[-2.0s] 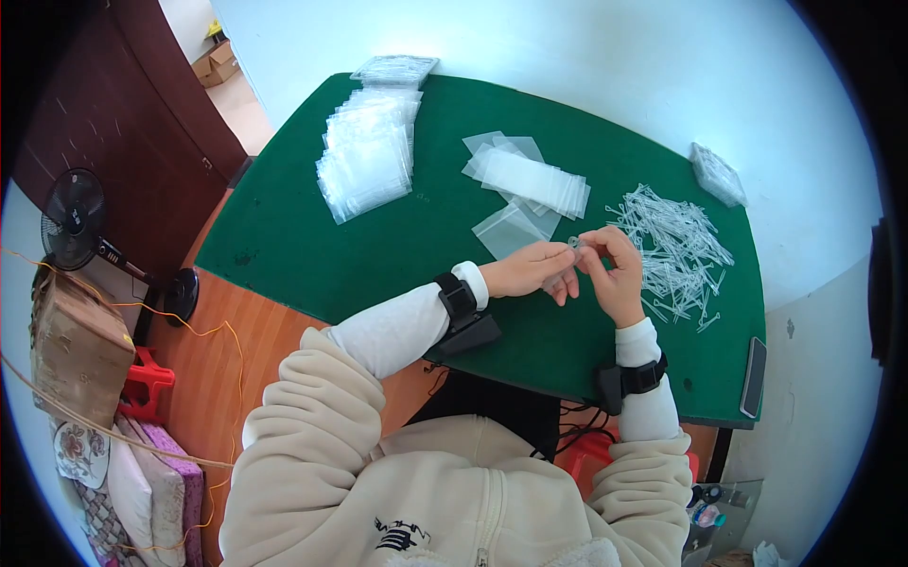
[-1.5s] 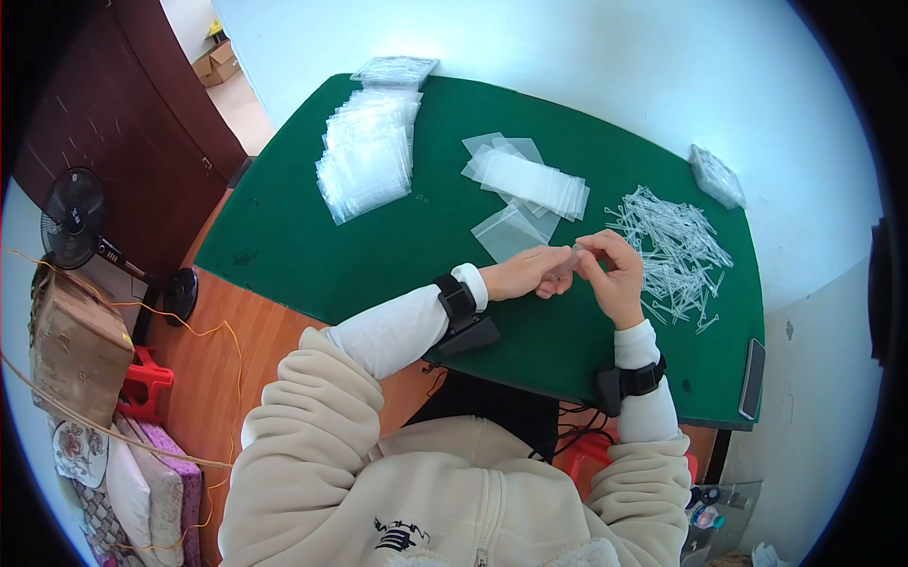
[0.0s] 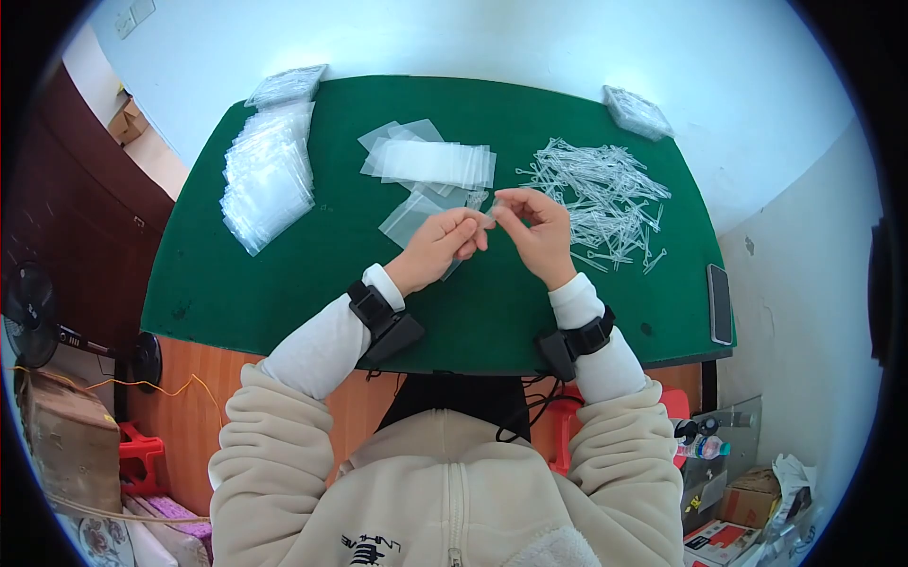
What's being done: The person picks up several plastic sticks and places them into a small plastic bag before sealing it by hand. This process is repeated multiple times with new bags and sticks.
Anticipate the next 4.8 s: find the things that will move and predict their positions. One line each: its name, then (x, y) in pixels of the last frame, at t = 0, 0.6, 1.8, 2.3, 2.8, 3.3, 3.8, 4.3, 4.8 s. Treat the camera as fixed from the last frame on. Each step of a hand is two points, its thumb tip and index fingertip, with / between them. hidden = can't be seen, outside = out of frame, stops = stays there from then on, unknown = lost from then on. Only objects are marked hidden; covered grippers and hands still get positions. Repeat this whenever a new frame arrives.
bunch of clear plastic sticks: (475, 220) (468, 214) (469, 215) (472, 217) (476, 223) (482, 239) (479, 242) (477, 231) (484, 229)
left hand: (474, 222)/(492, 227) (466, 212)/(483, 216) (466, 214)/(482, 217) (471, 222)/(484, 223) (473, 225)/(486, 233) (482, 237)/(490, 240) (488, 256)/(493, 250) (483, 245)/(489, 230) (486, 247)/(491, 237)
right hand: (501, 209)/(499, 198) (535, 218)/(538, 217) (506, 205)/(504, 203) (506, 202)/(504, 198) (501, 207)/(499, 200) (495, 224)/(489, 204) (489, 237)/(480, 226) (475, 239)/(473, 219) (482, 228)/(482, 210)

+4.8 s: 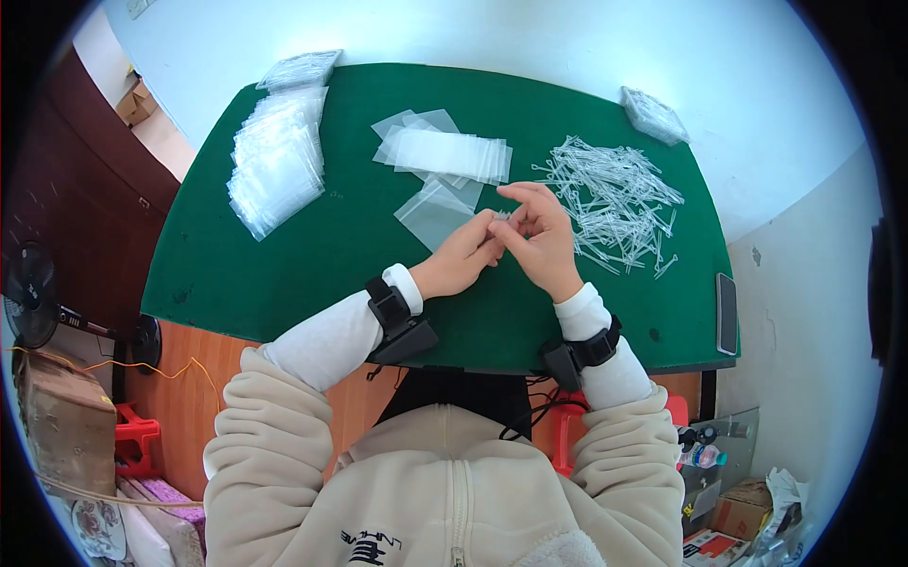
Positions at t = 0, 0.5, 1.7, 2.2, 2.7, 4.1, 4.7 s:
bunch of clear plastic sticks: (499, 224) (494, 227) hidden hidden (412, 168) (431, 207) (436, 207)
small clear zip bag: (437, 217) (437, 217) (437, 217) (437, 217) (444, 236) (493, 239) (494, 232)
left hand: (500, 243)/(506, 233) (504, 241)/(510, 230) (501, 233)/(509, 238) (505, 242)/(514, 246) (412, 153)/(423, 169) (426, 165)/(461, 193) (432, 168)/(445, 208)
right hand: (498, 224)/(499, 206) (493, 233)/(494, 215) (500, 220)/(504, 218) (501, 224)/(503, 220) (464, 268)/(454, 241) (488, 258)/(481, 206) (485, 250)/(493, 189)

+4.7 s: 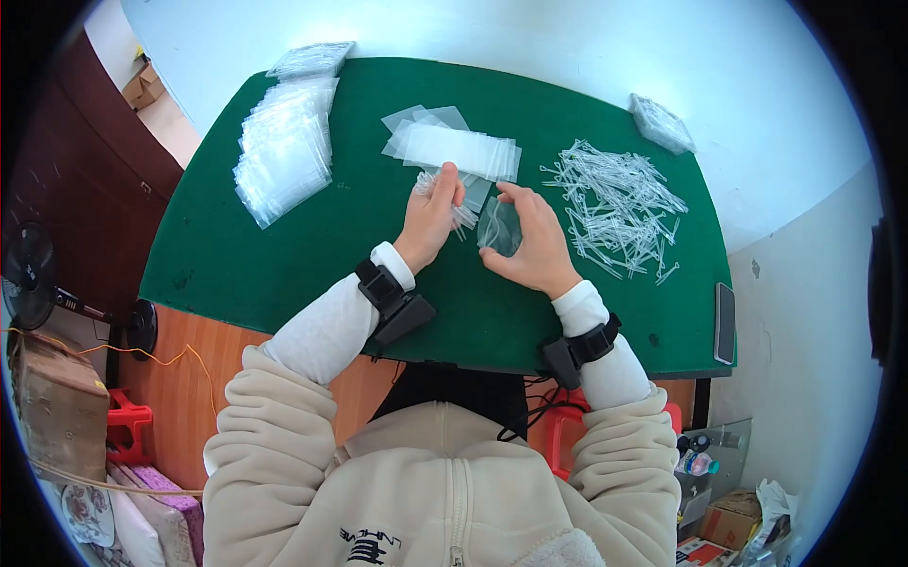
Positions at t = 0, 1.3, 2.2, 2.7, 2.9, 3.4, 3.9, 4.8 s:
bunch of clear plastic sticks: (445, 203) (454, 205) (460, 222) (462, 212) (454, 199) (451, 197) (467, 209) (445, 199)
small clear zip bag: (504, 230) (514, 270) (507, 274) (498, 269) (491, 244) (498, 236) (507, 225) (513, 218)
left hand: (444, 164)/(455, 204) (480, 191)/(470, 219) (491, 235)/(479, 246) (476, 228)/(465, 235) (466, 212)/(453, 218) (469, 209)/(461, 212) (489, 215)/(483, 220) (471, 184)/(474, 202)
right hand: (493, 248)/(504, 187) (500, 240)/(498, 233) (500, 236)/(505, 230) (492, 242)/(499, 238) (492, 242)/(498, 234) (489, 243)/(506, 195) (484, 238)/(519, 179) (496, 234)/(526, 174)

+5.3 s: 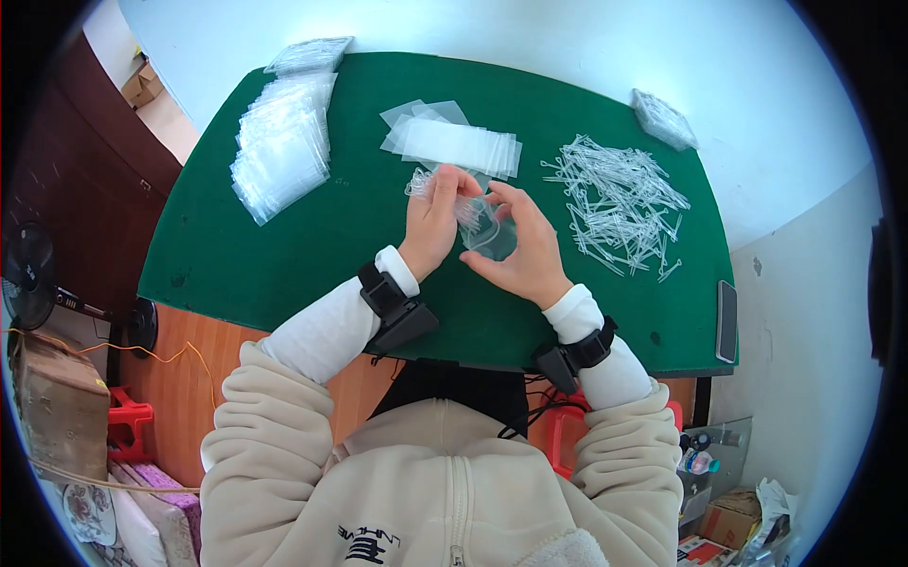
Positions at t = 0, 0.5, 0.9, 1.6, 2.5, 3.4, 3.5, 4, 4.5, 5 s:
bunch of clear plastic sticks: (448, 200) (463, 207) (479, 211) (510, 216) (490, 210) (489, 240) (492, 246) (485, 242) (477, 200) (485, 210)
small clear zip bag: (491, 230) (505, 224) (508, 223) (514, 216) (493, 203) (490, 232) (489, 236) (486, 230) (481, 197) (485, 206)
left hand: (445, 167)/(475, 192) (466, 180)/(484, 205) (492, 198)/(499, 208) (483, 196)/(502, 168) (496, 211)/(503, 199) (478, 209)/(472, 216) (477, 211)/(470, 220) (476, 193)/(460, 210) (452, 154)/(447, 178) (476, 185)/(486, 198)
right hand: (472, 255)/(493, 186) (483, 239)/(512, 180) (486, 237)/(512, 181) (490, 230)/(529, 173) (517, 204)/(537, 179) (509, 210)/(511, 220) (510, 207)/(511, 217) (511, 205)/(514, 213) (547, 186)/(545, 187) (502, 221)/(510, 181)

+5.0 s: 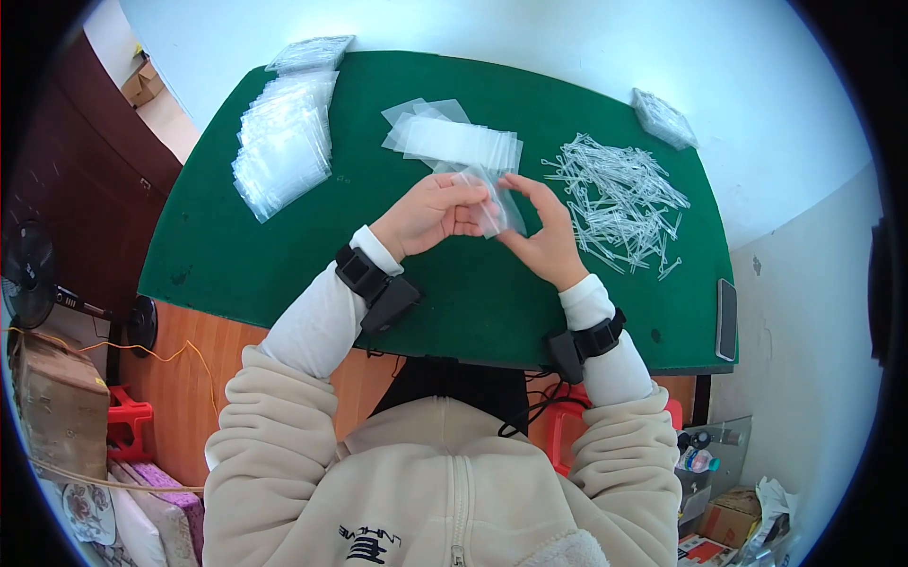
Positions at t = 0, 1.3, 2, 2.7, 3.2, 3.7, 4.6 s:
bunch of clear plastic sticks: (487, 207) (490, 186) (485, 184) (502, 267) (512, 251) (516, 261) (502, 258)
small clear zip bag: (487, 203) (485, 201) (480, 199) (495, 266) (502, 245) (506, 257) (492, 252)
left hand: (478, 181)/(488, 195) (461, 166)/(458, 179) (451, 157)/(447, 175) (500, 224)/(486, 235) (478, 210)/(472, 211) (484, 218)/(479, 216) (471, 214)/(468, 212)
right hand: (504, 218)/(512, 178) (512, 216)/(505, 207) (501, 246)/(509, 254) (506, 215)/(503, 221) (521, 201)/(521, 202) (509, 218)/(512, 216) (519, 216)/(522, 214)

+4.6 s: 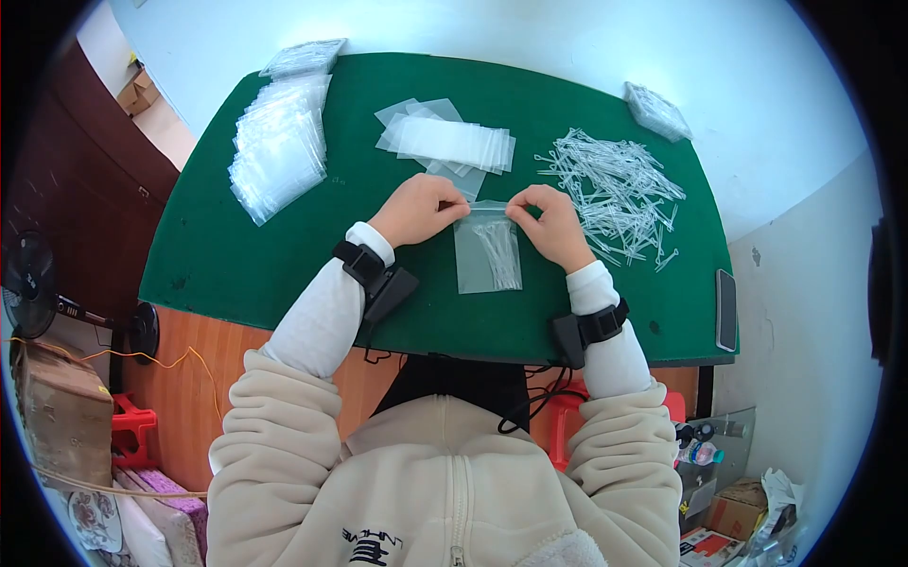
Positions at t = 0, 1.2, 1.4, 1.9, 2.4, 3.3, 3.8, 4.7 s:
bunch of clear plastic sticks: (497, 254) (490, 263) (506, 254) (511, 272) (509, 258) (505, 267) (471, 274) (477, 260)
small clear zip bag: (487, 248) (479, 259) (497, 249) (501, 267) (497, 253) (499, 262) (483, 263) (487, 250)
left hand: (464, 211)/(461, 209) (476, 223)/(469, 222) (467, 213)/(460, 214) (476, 228)/(471, 228) (467, 217)/(462, 215) (482, 233)/(497, 225) (479, 231)/(475, 236) (471, 216)/(465, 218)
right hand: (512, 212)/(515, 209) (504, 217)/(506, 215) (519, 210)/(520, 206) (494, 229)/(497, 225) (515, 214)/(518, 214) (500, 210)/(498, 217) (505, 205)/(500, 215) (509, 211)/(510, 215)

